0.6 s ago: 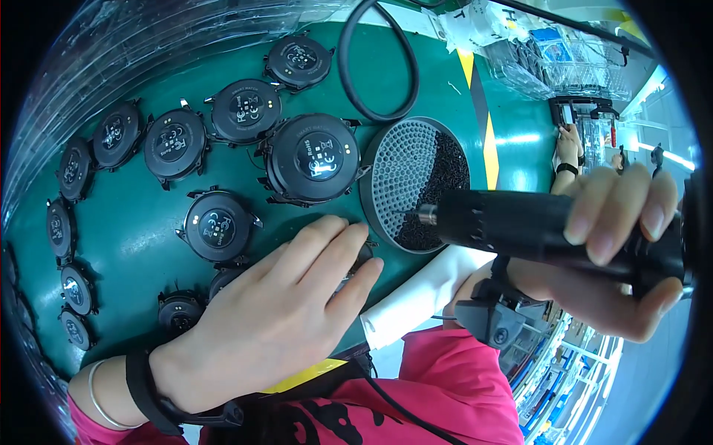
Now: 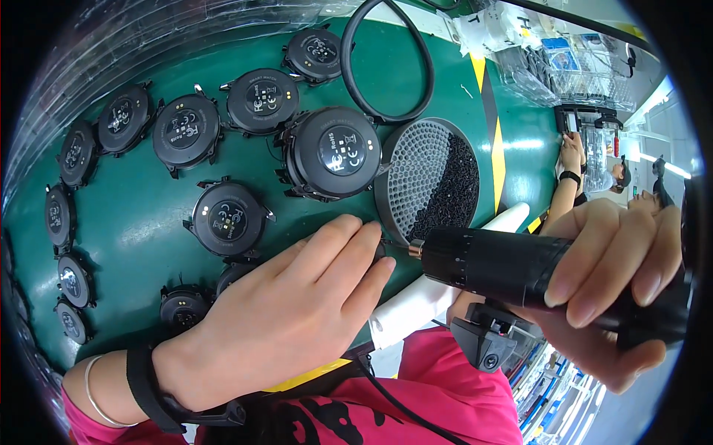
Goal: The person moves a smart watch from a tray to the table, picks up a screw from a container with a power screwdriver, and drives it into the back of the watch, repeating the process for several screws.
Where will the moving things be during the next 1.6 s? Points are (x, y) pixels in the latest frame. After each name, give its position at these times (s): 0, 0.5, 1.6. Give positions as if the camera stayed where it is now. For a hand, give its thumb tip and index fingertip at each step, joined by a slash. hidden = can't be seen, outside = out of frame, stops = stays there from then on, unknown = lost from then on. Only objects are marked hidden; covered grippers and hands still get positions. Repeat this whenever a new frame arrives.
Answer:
black power screwdriver: (535, 273) (527, 280) (543, 222)
black round smart watch: (350, 258) (350, 259) (339, 248)
left hand: (343, 294)/(379, 264) (339, 297)/(372, 263) (330, 284)/(365, 252)
right hand: (615, 401)/(650, 271) (583, 411)/(632, 302) (640, 324)/(640, 222)

